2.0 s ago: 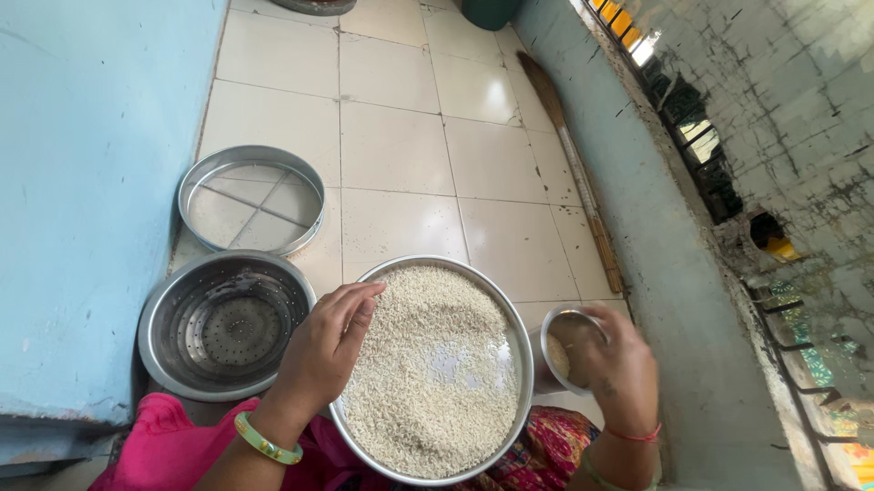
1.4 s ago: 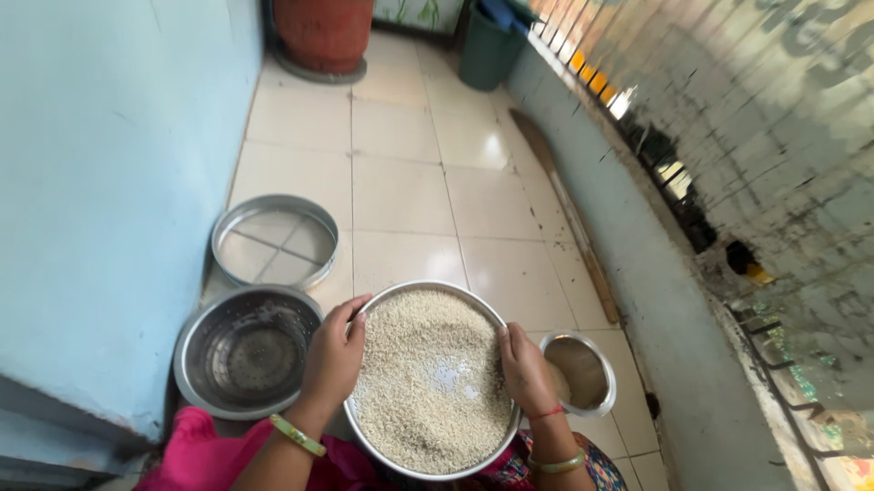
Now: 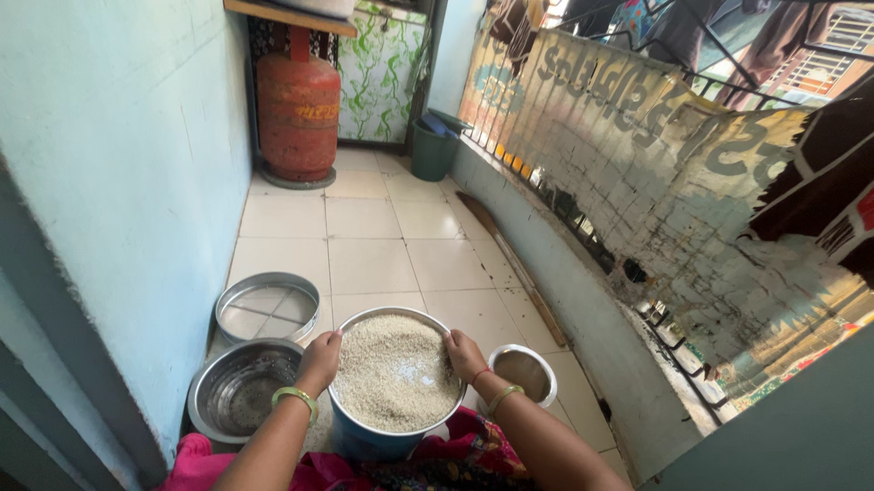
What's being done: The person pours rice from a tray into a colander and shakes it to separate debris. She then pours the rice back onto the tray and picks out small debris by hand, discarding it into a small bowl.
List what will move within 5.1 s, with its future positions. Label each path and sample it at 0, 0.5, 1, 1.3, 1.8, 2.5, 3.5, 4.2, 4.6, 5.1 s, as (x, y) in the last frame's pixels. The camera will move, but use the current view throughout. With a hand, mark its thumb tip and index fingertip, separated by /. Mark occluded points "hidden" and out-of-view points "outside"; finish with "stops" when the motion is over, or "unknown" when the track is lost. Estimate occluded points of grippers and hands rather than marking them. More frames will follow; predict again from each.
round steel tray: (396, 371) (393, 361) (414, 336) (391, 328) (303, 317) (285, 325) (273, 312) (315, 299) (361, 324) (366, 309)
steel colander: (250, 390) (250, 390) (250, 390) (250, 390) (250, 390) (250, 390) (250, 390) (250, 390) (263, 378) (277, 375)
blue lidded plastic container: (376, 441) (367, 432) (395, 412) (433, 353) stops
left hand: (341, 328)/(340, 342) (321, 356)/(344, 358) (347, 359)/(365, 366) (355, 351)/(375, 358) (170, 323)/(208, 315) (204, 325)/(226, 330) (213, 306)/(237, 306) (215, 325)/(214, 342) (209, 350)/(206, 366) (218, 353)/(222, 364)
right hand: (441, 327)/(444, 338) (452, 336)/(446, 350) (474, 338)/(469, 343) (459, 343)/(453, 344) (363, 340)/(360, 332) (332, 345)/(334, 338) (319, 353)/(324, 336) (347, 349)/(352, 337) (367, 358)/(372, 352) (327, 364)/(322, 359)

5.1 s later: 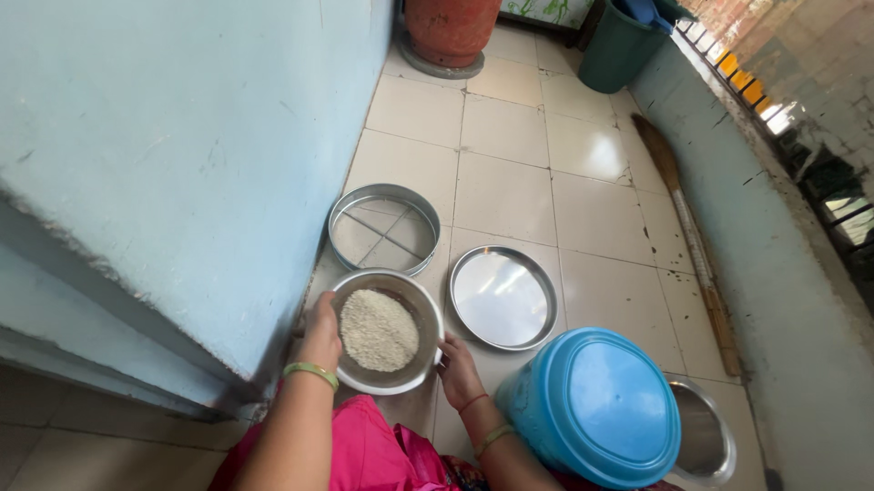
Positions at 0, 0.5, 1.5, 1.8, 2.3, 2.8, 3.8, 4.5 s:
steel colander: (384, 331) (404, 327) (398, 322) (380, 321) (406, 319) (415, 323) (374, 324) (385, 323)
left hand: (328, 289)/(330, 296) (322, 288)/(343, 295) (338, 285)/(353, 293) (317, 277)/(334, 282) (344, 284)/(362, 285) (339, 284)/(351, 301) (308, 278)/(323, 276) (309, 273)/(318, 275)
right hand: (441, 340)/(435, 329) (462, 336)/(466, 323) (458, 333)/(464, 319) (433, 341)/(441, 319) (471, 326)/(465, 317) (479, 326)/(473, 317) (436, 336)/(436, 322) (446, 334)/(442, 320)

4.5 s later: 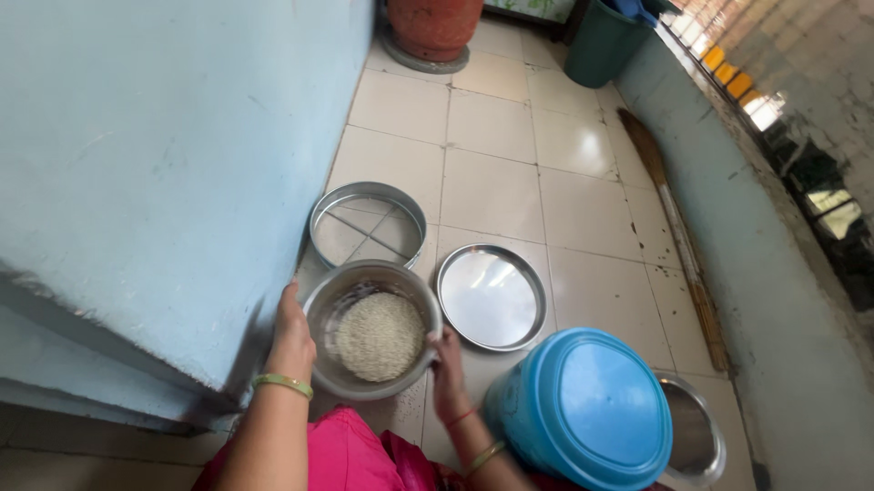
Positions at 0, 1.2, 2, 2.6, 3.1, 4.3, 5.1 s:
steel colander: (371, 330) (379, 321) (376, 329) (399, 329) (405, 321) stops
left hand: (291, 279)/(301, 280) (305, 276)/(313, 289) (278, 287)/(305, 302) (348, 283)/(341, 302) (341, 277)/(366, 283) (333, 279)/(343, 296) (320, 275)/(335, 284)
right hand: (435, 340)/(432, 326) (442, 331)/(437, 315) (439, 338)/(436, 328) (470, 326)/(453, 321) (473, 324)/(461, 317) stops

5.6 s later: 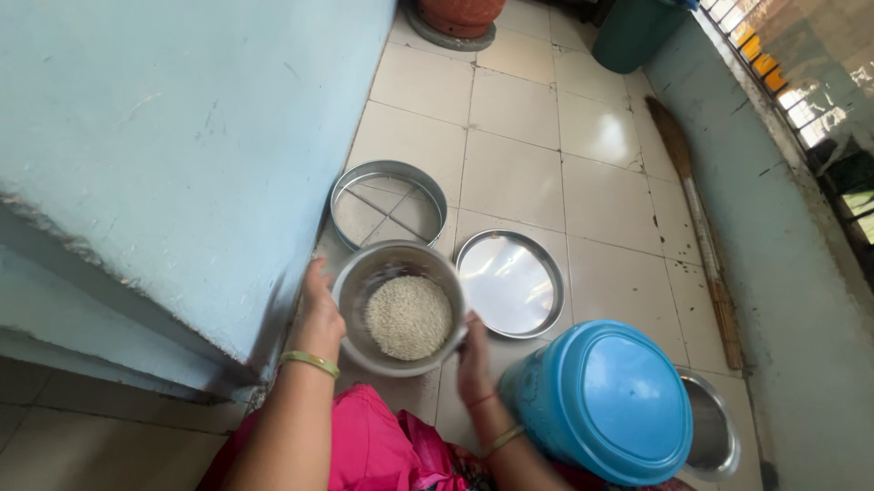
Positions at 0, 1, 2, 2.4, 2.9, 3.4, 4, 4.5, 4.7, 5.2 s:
steel colander: (397, 308) (399, 304) (423, 291) (421, 285) (425, 298) (437, 330) (426, 325) (432, 334) (428, 335) (424, 326)
left hand: (320, 259)/(333, 273) (339, 265)/(353, 270) (353, 254)/(363, 267) (368, 271)/(358, 286) (374, 276)/(371, 280) (394, 289)/(393, 300) (383, 287)/(387, 293) (389, 291)/(392, 300) (389, 291)/(384, 299) (381, 287)/(383, 295)
right hand: (476, 319)/(460, 306) (461, 322)/(468, 301) (468, 322)/(488, 287) (476, 310)/(485, 284) (426, 359)/(416, 357) (468, 324)/(467, 287) (457, 368)/(438, 368) (463, 333)/(452, 302) (451, 348)/(446, 317) (442, 377)/(434, 379)

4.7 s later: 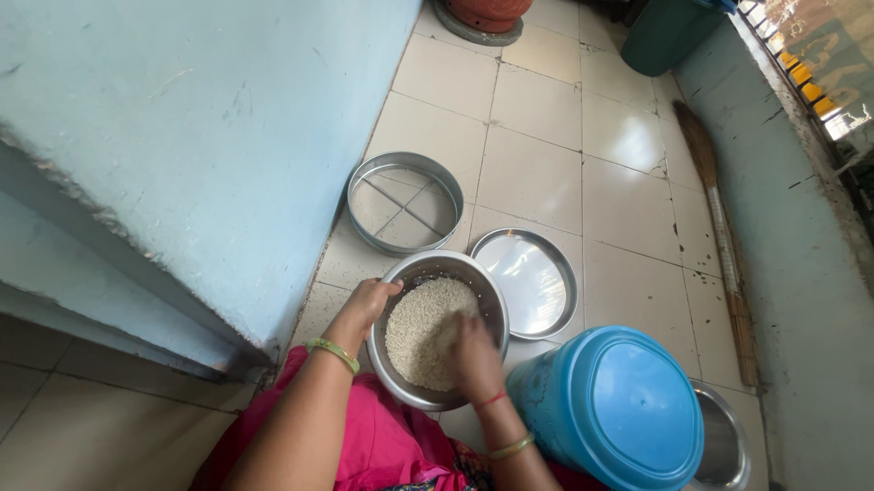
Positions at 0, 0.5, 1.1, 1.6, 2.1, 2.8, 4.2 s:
steel colander: (437, 330) (433, 321) (441, 325) (438, 313) (446, 320) (446, 317) (404, 279)
left hand: (400, 284)/(395, 291) (393, 280)/(393, 288) (398, 284)/(396, 294) (392, 275)/(390, 281) (402, 280)/(399, 287) (403, 275)/(404, 283) (330, 239)/(365, 242)
right hand: (459, 344)/(456, 314) (449, 373)/(440, 375) (453, 344)/(442, 306) (463, 366)/(445, 366) (478, 330)/(475, 291) (438, 369)/(425, 359) (458, 333)/(467, 300)

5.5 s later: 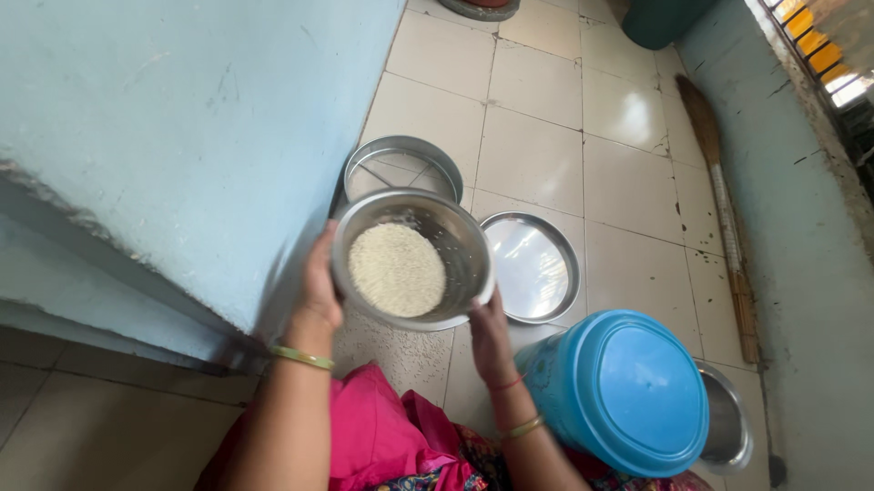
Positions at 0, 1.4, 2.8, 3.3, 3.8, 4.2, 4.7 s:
steel colander: (412, 259) (399, 266) (422, 271) (439, 268) (417, 267) (426, 269) (405, 267)
left hand: (327, 224)/(350, 225) (312, 217)/(323, 232) (341, 228)/(357, 233) (349, 224)/(370, 243) (329, 224)/(363, 232) (344, 230)/(373, 241) (320, 219)/(351, 219)
right hand: (474, 299)/(477, 264) (448, 316)/(466, 280) (480, 302)/(486, 276) (497, 291)/(486, 271) (470, 307)/(477, 275) (484, 295)/(474, 275) (448, 319)/(471, 277)

